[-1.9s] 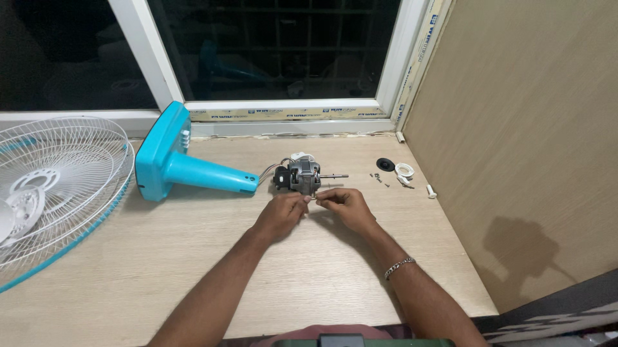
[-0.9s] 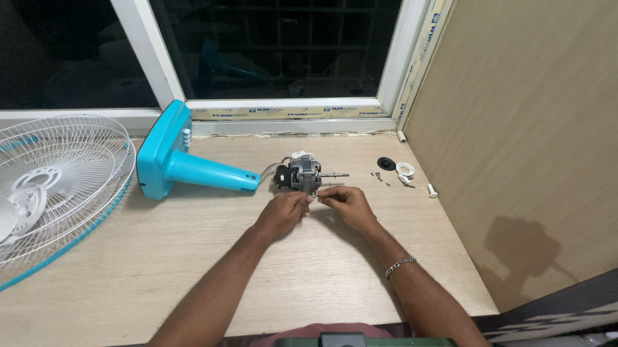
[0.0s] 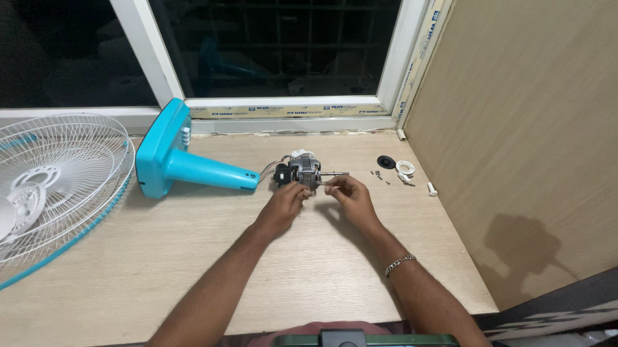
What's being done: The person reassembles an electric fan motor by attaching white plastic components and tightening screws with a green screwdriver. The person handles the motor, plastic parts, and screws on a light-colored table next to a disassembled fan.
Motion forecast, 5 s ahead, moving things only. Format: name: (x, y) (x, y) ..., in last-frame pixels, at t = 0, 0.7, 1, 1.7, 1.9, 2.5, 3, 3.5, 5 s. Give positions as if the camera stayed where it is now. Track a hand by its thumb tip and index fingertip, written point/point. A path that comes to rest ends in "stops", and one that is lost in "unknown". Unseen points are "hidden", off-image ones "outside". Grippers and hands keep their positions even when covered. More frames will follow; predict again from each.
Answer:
metal bolt: (311, 192) hidden hidden hidden hidden hidden hidden hidden (390, 184)
small metal nut: (324, 184) hidden hidden hidden hidden hidden hidden hidden (391, 174)
left hand: (307, 192)/(311, 197) (327, 207)/(332, 196) (340, 207)/(339, 186) (389, 189)/(387, 182) (390, 188)/(389, 179) (387, 186)/(384, 180) (383, 183)/(380, 177) (371, 178)/(370, 170) (277, 173)/(276, 168)
right hand: (329, 190)/(327, 183) (339, 192)/(322, 196) (346, 186)/(337, 190) (400, 179)/(403, 179) (402, 179)/(406, 177) (403, 170)/(405, 165) (401, 162)/(406, 164) (377, 155)/(382, 158) (334, 183)/(340, 183)

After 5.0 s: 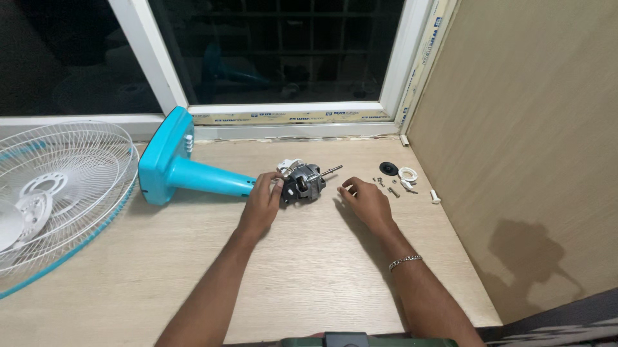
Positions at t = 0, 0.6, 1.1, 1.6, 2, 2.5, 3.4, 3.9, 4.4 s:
white plastic oscillation knob: (435, 197) (435, 197) (435, 197) (435, 197) (435, 197) (435, 197) (400, 180) (378, 170) (309, 185)
left hand: (282, 180)/(281, 175) (297, 196)/(290, 179) (302, 199)/(294, 187) (303, 214)/(297, 184) (305, 216)/(297, 184) (315, 214)/(305, 184) (299, 206)/(296, 182) (298, 198)/(297, 187) (299, 199)/(297, 185)
right hand: (339, 190)/(345, 190) (340, 192)/(346, 191) (334, 189)/(338, 183) (312, 215)/(318, 190) (324, 199)/(321, 194) (317, 200)/(320, 196) (420, 200)/(426, 197) (374, 178)/(378, 167) (309, 193)/(308, 182)

